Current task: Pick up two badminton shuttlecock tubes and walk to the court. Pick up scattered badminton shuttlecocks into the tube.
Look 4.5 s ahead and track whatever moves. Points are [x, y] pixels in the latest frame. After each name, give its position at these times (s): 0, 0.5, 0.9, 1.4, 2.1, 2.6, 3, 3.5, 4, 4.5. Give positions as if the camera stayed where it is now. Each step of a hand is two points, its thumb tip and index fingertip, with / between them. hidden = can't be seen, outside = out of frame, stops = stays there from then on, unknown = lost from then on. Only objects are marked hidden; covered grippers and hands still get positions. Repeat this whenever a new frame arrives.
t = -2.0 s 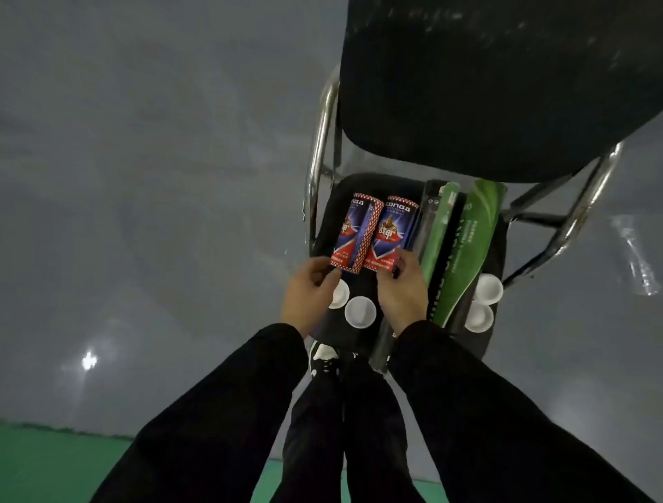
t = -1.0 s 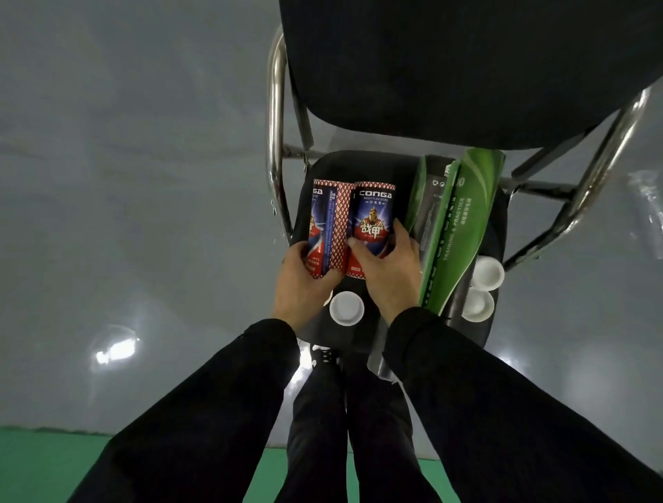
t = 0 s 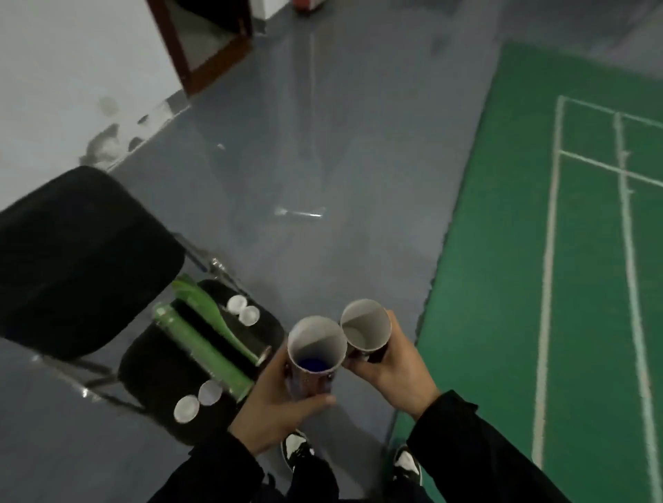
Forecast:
short red and blue shuttlecock tube: [315, 358] outside outside outside outside outside outside outside outside outside
short red and blue shuttlecock tube: [365, 334] outside outside outside outside outside outside outside outside outside
left hand: [336, 403]/[315, 354] outside outside outside outside outside outside outside outside outside
right hand: [340, 359]/[356, 317] outside outside outside outside outside outside outside outside outside

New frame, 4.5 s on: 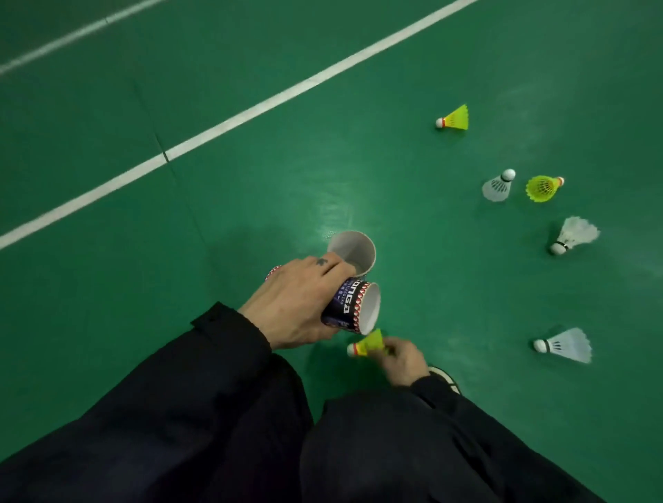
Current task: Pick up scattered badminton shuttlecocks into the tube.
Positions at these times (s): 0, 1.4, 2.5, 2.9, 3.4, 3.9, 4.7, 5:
short red and blue shuttlecock tube: [331, 300] [490, 144] [440, 120] [401, 126] [410, 136] [435, 154] [429, 187] [432, 186]
short red and blue shuttlecock tube: [349, 255] [492, 112] [444, 90] [399, 100] [423, 106] [442, 126] [455, 170] [454, 174]
yellow shuttlecock: [544, 188] [544, 185] [447, 122] [405, 128] hidden hidden hidden hidden
yellow shuttlecock: [454, 119] [454, 119] [454, 119] [455, 115] [436, 119] [445, 152] [446, 200] [449, 199]
white plastic shuttlecock: [499, 186] [499, 186] [499, 186] [499, 186] [499, 186] [499, 186] [476, 135] [471, 151]
left hand: [339, 326]/[350, 276] [502, 167]/[488, 128] [443, 141]/[442, 106] [414, 144]/[400, 110] [418, 157]/[417, 120] [436, 176]/[439, 139] [415, 210]/[443, 179] [418, 204]/[451, 170]
right hand: [360, 353]/[371, 356] [551, 181]/[555, 170] [475, 98]/[468, 100] [455, 117]/[465, 114] [436, 134]/[428, 131] [508, 138]/[502, 135] [479, 142]/[486, 136] [479, 157]/[490, 143]

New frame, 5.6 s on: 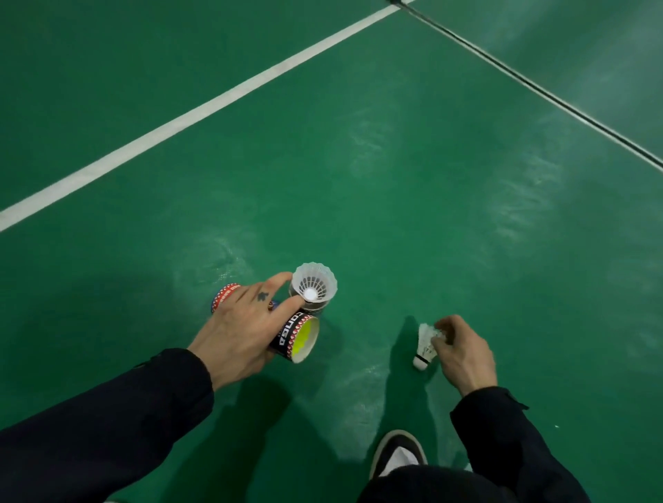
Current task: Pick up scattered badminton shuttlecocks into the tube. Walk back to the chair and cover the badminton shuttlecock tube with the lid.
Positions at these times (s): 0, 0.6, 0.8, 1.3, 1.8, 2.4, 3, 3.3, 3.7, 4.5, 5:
short red and blue shuttlecock tube: [278, 328] [278, 327] [278, 328] [281, 324] [381, 343] [389, 427] [391, 424] [398, 395] outside hidden hidden
short red and blue shuttlecock tube: [302, 303] [297, 301] [293, 300] [305, 288] [406, 310] [434, 408] [440, 403] [446, 395] outside hidden hidden
yellow shuttlecock: [302, 338] [302, 342] [301, 340] [302, 329] [400, 354] [416, 461] [412, 442] [413, 402] outside hidden hidden
white feather shuttlecock: [427, 345] [313, 281] [308, 281] [311, 284] [407, 306] [437, 406] hidden hidden hidden hidden hidden
white plastic shuttlecock: hidden hidden hidden hidden [461, 496] [535, 457] [451, 407] [458, 393] hidden hidden hidden
left hand: [264, 363]/[293, 301] [264, 370]/[294, 305] [265, 363]/[292, 303] [276, 348]/[291, 298] [362, 368]/[390, 316] [376, 442]/[423, 413] [369, 441]/[418, 392] [381, 416]/[409, 372] outside unknown
right hand: [435, 336]/[437, 330] [321, 302]/[320, 308] [318, 306]/[316, 308] [347, 315]/[335, 286] [480, 437]/[480, 412] [528, 469]/[535, 465] [434, 432]/[421, 403] [427, 417]/[429, 408] outside unknown

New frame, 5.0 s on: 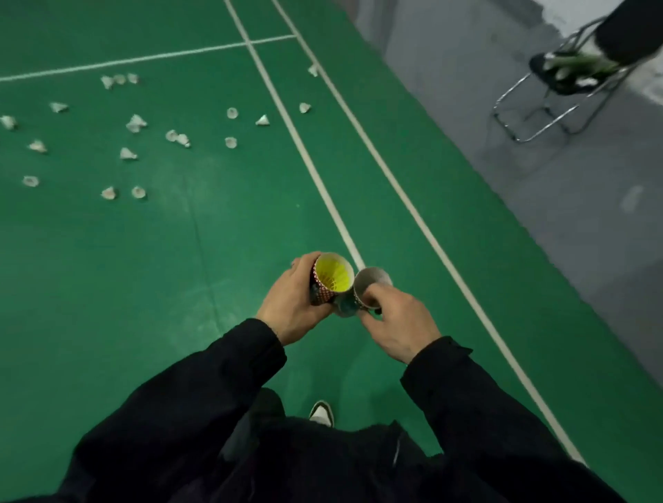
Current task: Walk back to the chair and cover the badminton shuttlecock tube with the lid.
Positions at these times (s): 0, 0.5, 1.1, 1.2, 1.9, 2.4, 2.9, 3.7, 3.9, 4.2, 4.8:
short red and blue shuttlecock tube: [328, 280] [468, 193] [592, 89] [614, 60] outside outside [565, 0] [560, 20] [563, 22] [568, 20] [570, 17]
short red and blue shuttlecock tube: [364, 291] [492, 172] [597, 70] [617, 41] outside outside outside [564, 21] [567, 22] [571, 20] [574, 17]
yellow shuttlecock: [331, 274] [472, 191] [593, 90] [617, 60] outside outside [567, 1] [563, 21] [566, 23] [571, 21] [573, 18]
white plastic shuttlecock: [372, 284] [505, 168] [606, 65] [625, 35] outside outside outside hidden hidden hidden hidden
white round tube lid: hidden [548, 58] [548, 58] [548, 58] [548, 58] [548, 58] [548, 58] [574, 10] [578, 12] stops
left hand: [337, 305]/[324, 256] [465, 208]/[481, 177] [589, 101]/[608, 80] [614, 73]/[630, 50] outside outside outside/[566, 3] [562, 20]/[566, 24] [565, 20]/[568, 26] [570, 19]/[573, 24] [572, 16]/[575, 20]
right hand: [359, 310]/[365, 307] [491, 185]/[489, 185] [608, 81]/[595, 77] [627, 57]/[623, 41] outside outside [564, 33]/[562, 36] [572, 11]/[572, 13] [576, 13]/[575, 15] [577, 15]/[576, 16] [579, 12]/[582, 20]

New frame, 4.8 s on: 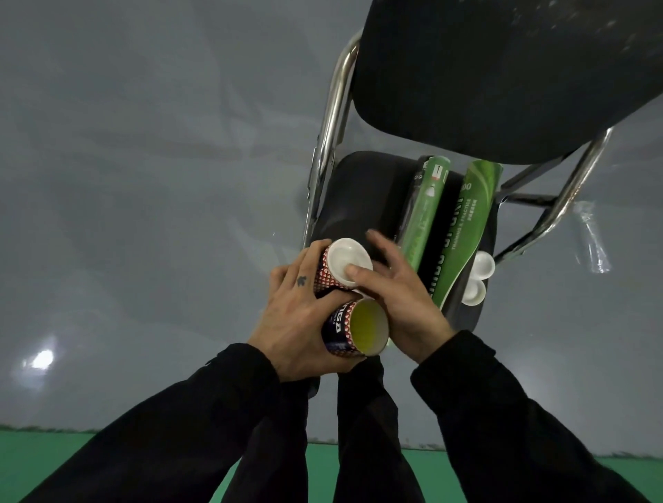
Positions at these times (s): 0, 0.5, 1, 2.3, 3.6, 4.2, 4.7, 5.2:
short red and blue shuttlecock tube: [350, 329] [349, 345] [312, 325] [315, 298] [341, 304] [340, 312] [342, 310] [342, 306]
short red and blue shuttlecock tube: [336, 269] [331, 285] [286, 281] [294, 255] [327, 262] [328, 267] [335, 262] [339, 260]
yellow shuttlecock: [365, 328] [363, 345] [320, 319] hidden hidden hidden hidden hidden
white round tube lid: [349, 261] [346, 279] [294, 272] [301, 245] [334, 252] [338, 259] [343, 254] [347, 252]
white round tube lid: hidden hidden [358, 289] [331, 286] [353, 284] [359, 304] [361, 307] [360, 299]
left hand: [368, 355]/[359, 291] [365, 371]/[358, 306] [333, 351]/[313, 305] [336, 324]/[318, 275] [363, 327]/[349, 276] [358, 340]/[349, 283] [357, 335]/[351, 278] [361, 335]/[359, 271]
right hand: [345, 270]/[358, 236] [340, 290]/[328, 270] [358, 273]/[363, 280] [339, 310]/[338, 303] [366, 309]/[363, 306] [351, 328]/[347, 271] [342, 315]/[344, 270] [343, 300]/[346, 270]

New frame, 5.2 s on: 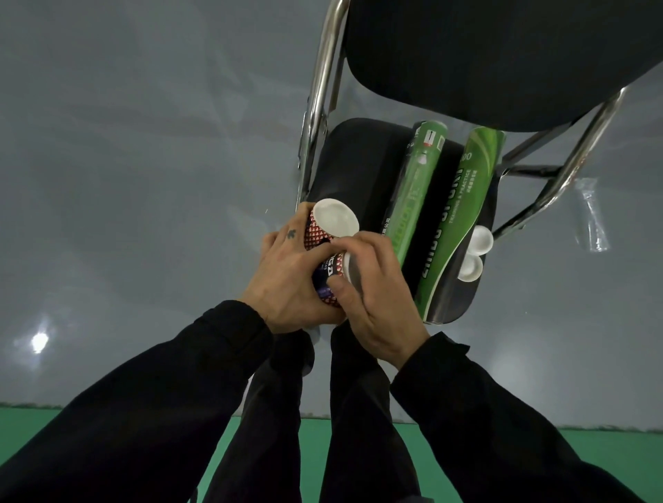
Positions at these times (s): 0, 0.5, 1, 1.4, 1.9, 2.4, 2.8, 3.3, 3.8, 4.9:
short red and blue shuttlecock tube: [331, 278] [326, 277] [326, 267] [337, 255] [426, 250] [434, 247] [429, 277] [411, 286] [383, 279] [353, 248]
short red and blue shuttlecock tube: [326, 226] [311, 224] [310, 213] [314, 210] [368, 186] [382, 201] stops
white round tube lid: [336, 218] [320, 216] [318, 203] [319, 200] [372, 174] [387, 196] stops
white round tube lid: [351, 272] [346, 269] [343, 260] [350, 254] [472, 248] [471, 248] [456, 277] [437, 290] [398, 269] [356, 242]
left hand: [351, 308]/[350, 241] [345, 303]/[337, 251] [345, 277]/[330, 238] [344, 273]/[339, 226] [376, 235]/[386, 193] [351, 247]/[366, 232] [435, 310]/[419, 227] [402, 319]/[406, 245] [412, 313]/[387, 244] [367, 268]/[351, 225]
right hand: [332, 270]/[336, 239] [343, 265]/[337, 231] [329, 257]/[336, 214] [315, 266]/[335, 218] [431, 250]/[459, 216] [427, 251]/[470, 209] [432, 283]/[442, 226] [439, 255]/[430, 254] [411, 245]/[385, 230] [422, 270]/[414, 269]

